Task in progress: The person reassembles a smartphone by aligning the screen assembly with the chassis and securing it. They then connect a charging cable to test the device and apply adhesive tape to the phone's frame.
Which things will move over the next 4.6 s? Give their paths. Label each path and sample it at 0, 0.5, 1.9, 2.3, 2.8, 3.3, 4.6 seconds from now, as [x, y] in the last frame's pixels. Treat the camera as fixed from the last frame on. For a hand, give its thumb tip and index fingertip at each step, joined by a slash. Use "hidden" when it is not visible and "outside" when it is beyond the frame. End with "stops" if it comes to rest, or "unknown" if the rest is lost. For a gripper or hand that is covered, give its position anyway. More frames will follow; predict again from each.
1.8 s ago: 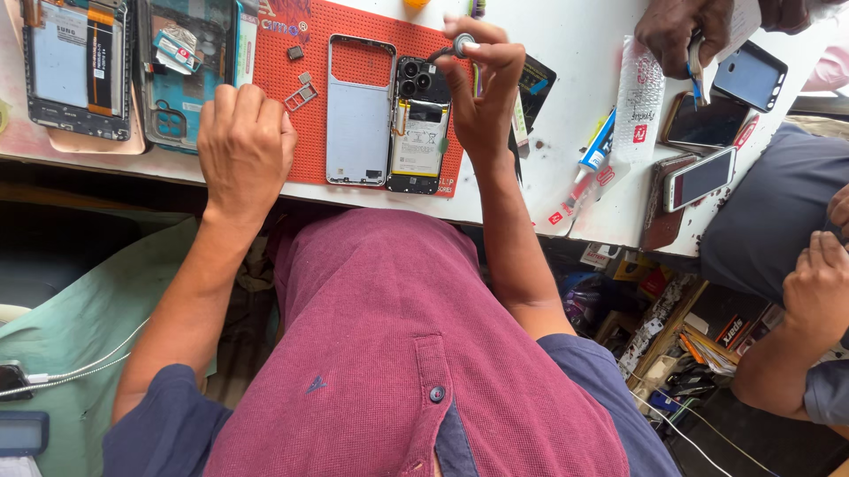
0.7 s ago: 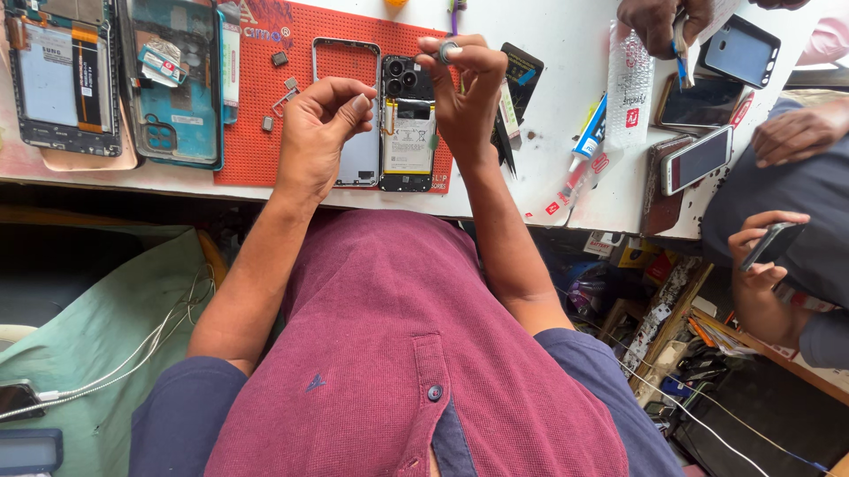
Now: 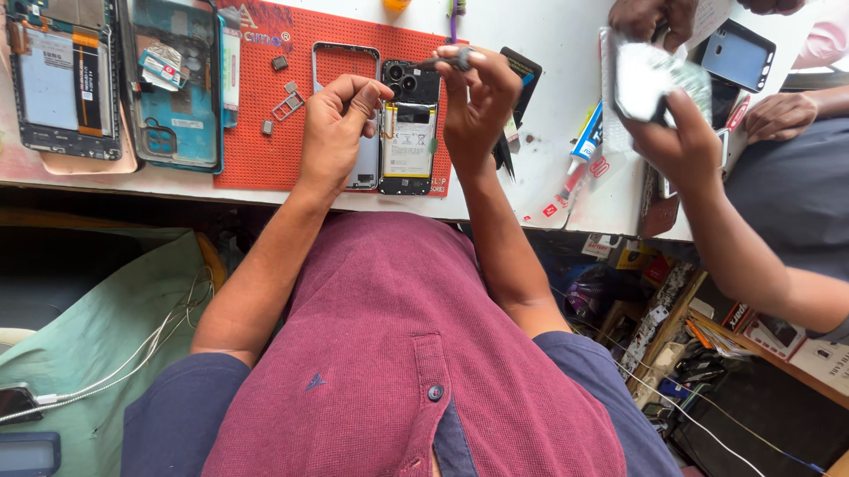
small black precision screwdriver: [448, 61] [459, 96] [454, 92] [452, 97] [449, 97] [447, 73] [450, 89]
left hand: [378, 86]/[391, 96] [395, 92]/[405, 105] [398, 98]/[432, 80] [351, 88]/[371, 80] [280, 118]/[291, 102] [289, 127]/[291, 113] [321, 142]/[313, 122]
right hand: [439, 67]/[475, 54] [465, 103]/[515, 94] [451, 111]/[486, 100] [436, 101]/[471, 93] [432, 100]/[469, 93] [443, 79]/[464, 76] [373, 84]/[376, 70]

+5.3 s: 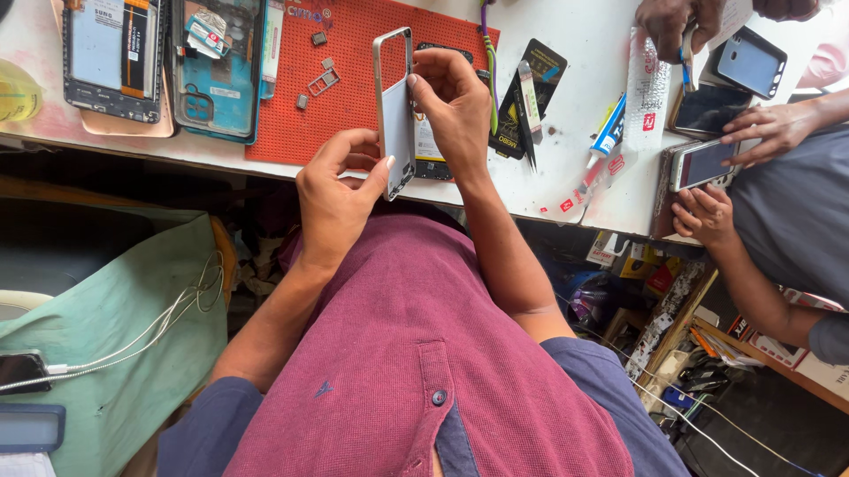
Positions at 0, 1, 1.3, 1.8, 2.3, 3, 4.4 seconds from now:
opened black smartphone with exposed battery: [428, 126] [428, 126] [428, 126] [428, 126] [428, 126] [446, 109] [409, 100]
pale blue phone back housing: [394, 114] [396, 92] [396, 92] [404, 95] [407, 91] [406, 95] [386, 59]
left hand: [390, 159]/[381, 137] [385, 119]/[378, 102] [386, 121]/[377, 98] [395, 124]/[387, 92] [398, 122]/[391, 94] [401, 126]/[393, 99] [402, 87]/[390, 47]
right hand: [412, 77]/[416, 57] [426, 117]/[430, 109] [462, 127]/[472, 112] [464, 150]/[485, 125] [490, 134]/[501, 114] [453, 138]/[467, 117] [414, 136]/[422, 108]

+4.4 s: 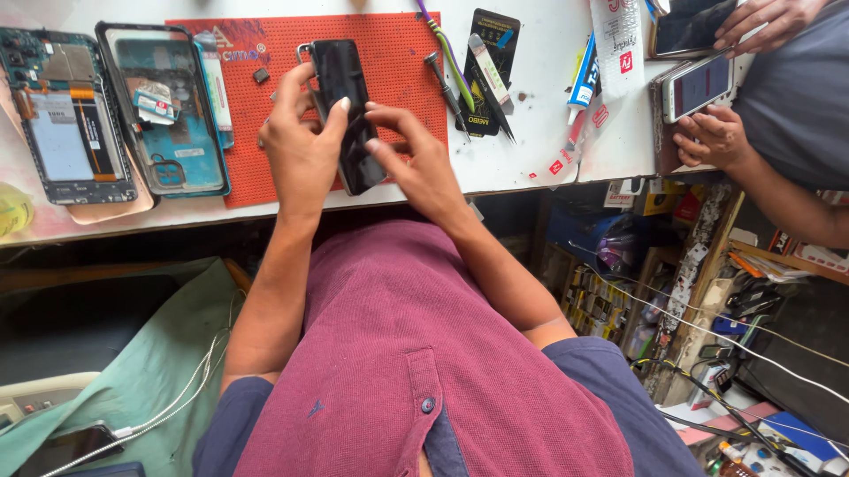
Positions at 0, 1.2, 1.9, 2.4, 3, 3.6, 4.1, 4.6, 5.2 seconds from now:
opened black smartphone with exposed battery: [348, 117] [355, 182] [351, 145] [331, 139] [313, 118] [285, 121] [264, 142] [310, 145] [337, 139]
pale blue phone back housing: [313, 82] [392, 173] [389, 146] [372, 127] [374, 113] [371, 108] [395, 91] [406, 111] [406, 111]
left hand: [342, 102]/[316, 66] [393, 210]/[315, 136] [333, 113]/[321, 101] [287, 91]/[305, 94] [258, 69]/[283, 69] [234, 80]/[261, 74] [232, 96]/[279, 84] [285, 85]/[328, 57] [336, 163]/[310, 122]
right hand: [371, 145]/[370, 115] [397, 199]/[381, 163] [383, 144]/[371, 119] [380, 135]/[368, 108] [392, 116]/[380, 85] [401, 105]/[391, 71] [424, 90]/[421, 56] [363, 180]/[357, 127] [377, 163]/[376, 125]

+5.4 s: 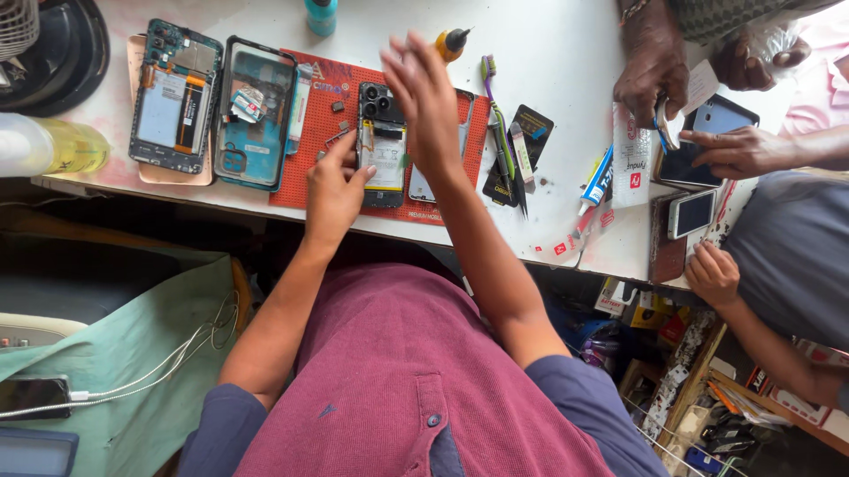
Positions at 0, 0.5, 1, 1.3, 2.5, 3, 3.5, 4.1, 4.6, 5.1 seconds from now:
opened black smartphone with exposed battery: [382, 146] [403, 184] [403, 184] [403, 184] hidden hidden hidden hidden hidden hidden
black smartphone with working display: hidden outside [332, 163] [304, 282] [359, 309] [368, 325] [349, 328] [328, 377] [290, 316] [284, 293]
bundle of white charging cables: hidden hidden hidden hidden [49, 199] [46, 182] [77, 174] [135, 236] [129, 293] [107, 288]
left hand: [372, 171]/[358, 132] [382, 196]/[382, 191] [265, 351]/[265, 346] [283, 385]/[272, 398] [102, 193]/[80, 189] [88, 185]/[85, 188] [130, 184]/[138, 194] [225, 250]/[222, 241] [240, 316]/[230, 306] [228, 318]/[216, 312]
right hand: [410, 72]/[411, 39] outside [354, 211]/[345, 200] [330, 336]/[322, 319] [359, 349]/[354, 332] [366, 355]/[359, 335] [349, 362]/[344, 341] [295, 397]/[307, 371] [269, 329]/[276, 313] [284, 304]/[275, 300]

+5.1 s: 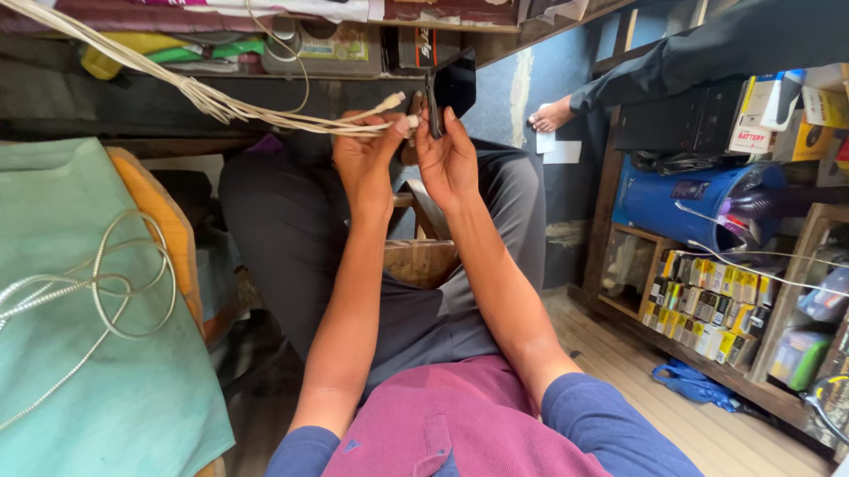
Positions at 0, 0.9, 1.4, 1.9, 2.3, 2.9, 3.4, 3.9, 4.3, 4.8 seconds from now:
black smartphone with working display: [450, 93] [477, 84] [474, 89] [477, 91] [475, 94] [477, 96] [478, 91] [476, 87] [463, 92] [461, 96]
bundle of white charging cables: [219, 102] [215, 92] [218, 83] [229, 88] [237, 86] [246, 84] [244, 81] [245, 81] [243, 90] [255, 80]
left hand: [401, 123]/[379, 122] [404, 116]/[378, 118] [401, 117]/[375, 119] [390, 126]/[377, 118] [390, 123]/[380, 113] [392, 125]/[386, 118] [392, 120]/[385, 122] [413, 121]/[401, 99] [397, 106]/[393, 98] [391, 100]/[388, 94]
right hand: [452, 112]/[439, 110] [444, 115]/[450, 99] [436, 119]/[442, 103] [439, 125]/[444, 115] [434, 126]/[444, 122] [436, 129]/[445, 113] [444, 121]/[447, 107] [448, 110]/[449, 96] [434, 107]/[435, 95] [426, 108]/[432, 95]

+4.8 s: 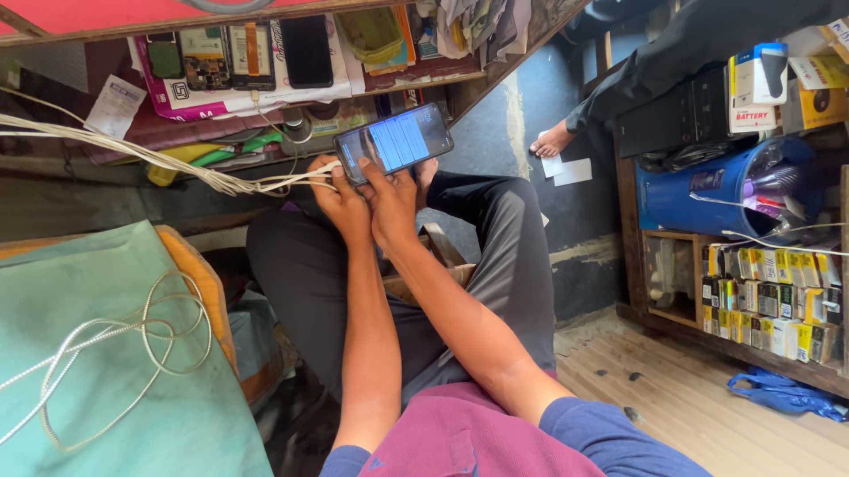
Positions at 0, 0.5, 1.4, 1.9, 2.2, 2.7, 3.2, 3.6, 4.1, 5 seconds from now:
black smartphone with working display: [394, 144] [406, 118] [413, 122] [460, 83] [444, 101] [518, 132] [577, 141] [642, 85] outside hidden
bundle of white charging cables: [223, 182] [220, 177] [223, 184] [215, 189] [186, 175] [159, 170] [153, 164] [138, 153] outside hidden
left hand: [338, 165]/[336, 160] [350, 165]/[351, 165] [349, 172]/[360, 176] [319, 183]/[331, 185] [305, 180]/[313, 176] [283, 173]/[291, 180] [286, 177]/[289, 185] [285, 157]/[289, 164] [305, 102]/[301, 100] [191, 0]/[203, 12]
right hand: [365, 163]/[370, 150] [392, 152]/[393, 130] [466, 116]/[406, 89] [515, 82]/[448, 54] [451, 113]/[429, 89] [543, 155]/[517, 117] [640, 170]/[572, 128] [710, 106]/[605, 77] outside unknown

